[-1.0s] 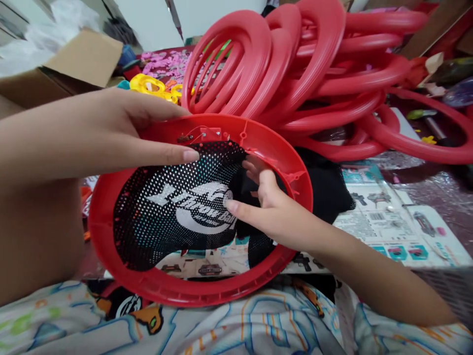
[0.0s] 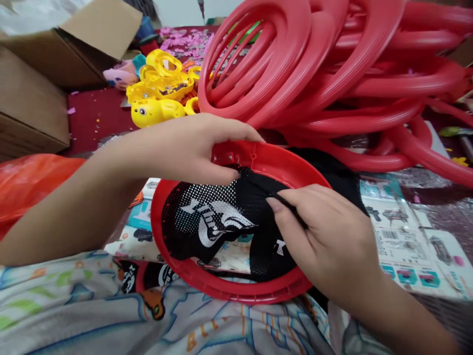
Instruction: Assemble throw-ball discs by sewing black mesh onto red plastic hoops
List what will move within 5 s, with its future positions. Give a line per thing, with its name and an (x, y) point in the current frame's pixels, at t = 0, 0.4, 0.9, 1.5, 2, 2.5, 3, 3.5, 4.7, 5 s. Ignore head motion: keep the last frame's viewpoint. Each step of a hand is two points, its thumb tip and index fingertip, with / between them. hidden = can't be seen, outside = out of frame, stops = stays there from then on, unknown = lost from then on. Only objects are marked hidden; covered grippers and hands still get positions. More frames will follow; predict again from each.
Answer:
black mesh with Throw Ball logo: (220, 219) (230, 215) (232, 212) (234, 218) (232, 216) (229, 215) (233, 215) (236, 218) (240, 219) (239, 219)
left hand: (236, 165)/(261, 140) (259, 162)/(259, 157) (267, 161)/(256, 164) (271, 165)/(255, 168) (261, 165)/(247, 168) (257, 165)/(245, 168) (247, 167)/(281, 163) (245, 173)/(277, 175) (243, 177)/(271, 171) (243, 176)/(271, 171)
right hand: (273, 200)/(270, 200) (291, 191)/(276, 177) (291, 189)/(280, 171) (294, 192)/(281, 175) (300, 184)/(287, 177) (296, 184)/(285, 176) (297, 181)/(289, 174) (298, 184)/(294, 179) (313, 195)/(298, 184) (313, 193)/(300, 183)

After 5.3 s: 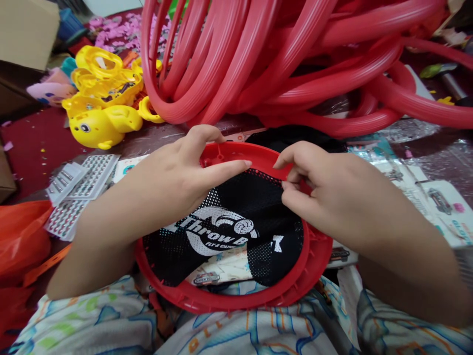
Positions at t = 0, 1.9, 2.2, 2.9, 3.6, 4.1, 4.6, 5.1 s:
red plastic hoop with pegs: (234, 226) (218, 244) (219, 243) (223, 240) (223, 236) (227, 237) stops
black mesh with Throw Ball logo: (220, 230) (205, 245) (211, 243) (209, 240) (211, 245) (213, 244) (212, 245) (210, 247)
left hand: (210, 175)/(247, 161) (174, 193)/(175, 155) unknown
right hand: (296, 180)/(280, 169) (220, 196)/(224, 194) (231, 184)/(214, 179) (244, 188)/(234, 177) (248, 190)/(240, 173) (249, 186)/(242, 174) (257, 182)/(244, 170) (263, 175)/(251, 166)

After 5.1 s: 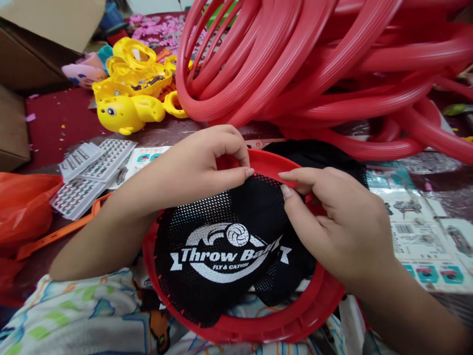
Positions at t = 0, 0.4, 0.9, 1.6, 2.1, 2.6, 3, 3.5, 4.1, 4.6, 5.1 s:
red plastic hoop with pegs: (244, 246) (239, 243) (237, 243) (235, 237) (230, 229) (227, 232) (246, 240) (253, 239) (264, 239) (264, 240) (254, 242)
black mesh with Throw Ball logo: (225, 252) (228, 256) (229, 256) (220, 249) (213, 248) (220, 249) (251, 263) (254, 258) (255, 257) (252, 259) (252, 264)
left hand: (248, 170)/(246, 172) (246, 200)/(275, 186) (250, 195)/(277, 188) (239, 177)/(263, 163) (211, 158)/(243, 133) (213, 157)/(240, 132) (241, 175)/(256, 129) (259, 175)/(260, 165) (261, 168)/(253, 170) (258, 172)/(248, 179) (257, 172)/(250, 175)
right hand: (289, 186)/(277, 176) (294, 184)/(281, 169) (293, 187)/(282, 165) (271, 245)/(272, 242) (237, 236)/(251, 213) (281, 215)/(264, 213) (295, 187)/(269, 179) (313, 187)/(284, 177) (287, 222)/(284, 167) (283, 197)/(279, 182) (291, 189)/(287, 195)

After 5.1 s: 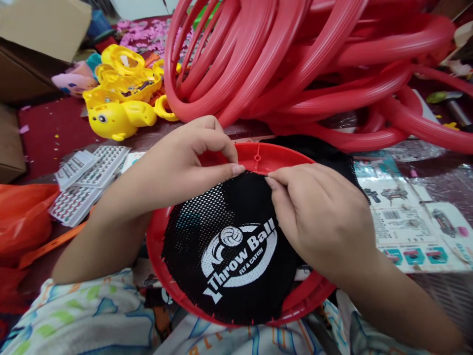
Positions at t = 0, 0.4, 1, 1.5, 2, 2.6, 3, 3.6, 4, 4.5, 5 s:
red plastic hoop with pegs: (242, 234) (241, 234) (245, 235) (248, 233) (249, 230) (242, 232) (247, 235) (245, 239) (240, 243) (230, 235) (235, 239)
black mesh with Throw Ball logo: (239, 253) (240, 255) (239, 252) (240, 247) (244, 250) (246, 253) (248, 252) (242, 250) (233, 253) (221, 255) (226, 260)
left hand: (242, 167)/(236, 171) (238, 162)/(233, 169) (237, 165)/(234, 172) (240, 154)/(243, 157) (233, 164)/(238, 165) (248, 183)/(267, 157) (251, 195)/(271, 170) (240, 192)/(253, 165) (243, 169)/(250, 133) (226, 159)/(224, 149) (243, 164)/(254, 151)
right hand: (273, 181)/(271, 187) (274, 174)/(273, 182) (267, 181)/(256, 172) (272, 179)/(259, 156) (286, 172)/(277, 140) (290, 161)/(282, 132) (289, 162)/(282, 137) (278, 214)/(278, 217) (249, 222)/(255, 221) (248, 218)/(245, 226) (258, 209)/(239, 202)

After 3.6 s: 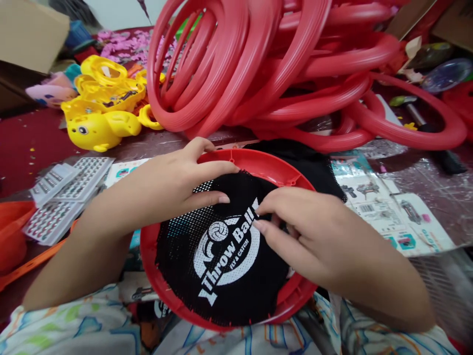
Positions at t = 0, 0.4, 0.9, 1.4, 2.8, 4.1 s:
red plastic hoop with pegs: (231, 240) (226, 243) (217, 237) stops
black mesh with Throw Ball logo: (228, 250) (220, 254) (208, 257) (211, 260) (211, 256) (214, 252)
left hand: (224, 194)/(237, 168) (225, 172)/(231, 138) (208, 164)/(208, 155) (224, 168)/(235, 155) (228, 175)/(218, 175) (222, 169)/(214, 171)
right hand: (259, 213)/(260, 216) (235, 223)/(242, 222) (234, 219)/(231, 227) (241, 209)/(222, 204) (253, 193)/(233, 193) (265, 183)/(245, 169)

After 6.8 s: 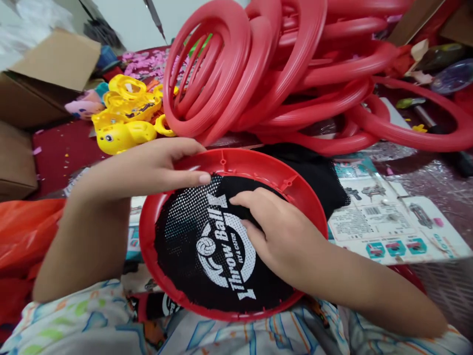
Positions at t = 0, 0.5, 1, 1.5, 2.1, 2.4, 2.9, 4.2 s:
red plastic hoop with pegs: (234, 234) (235, 234) (237, 233) (238, 230) (238, 231) (243, 232) (243, 229) (243, 228)
black mesh with Throw Ball logo: (228, 248) (231, 249) (233, 249) (236, 246) (236, 245) (238, 245) (238, 245) (242, 243)
left hand: (212, 178)/(214, 156) (234, 174)/(240, 161) (245, 182)/(245, 179) (243, 170)/(233, 177) (240, 170)/(233, 176) (239, 171)/(234, 176) (237, 170)/(230, 177) (239, 171)/(236, 178)
right hand: (249, 217)/(230, 204) (259, 197)/(243, 172) (268, 189)/(258, 159) (265, 181)/(257, 175) (260, 177)/(250, 180) (261, 177)/(247, 169) (272, 175)/(268, 145) (277, 171)/(268, 154)

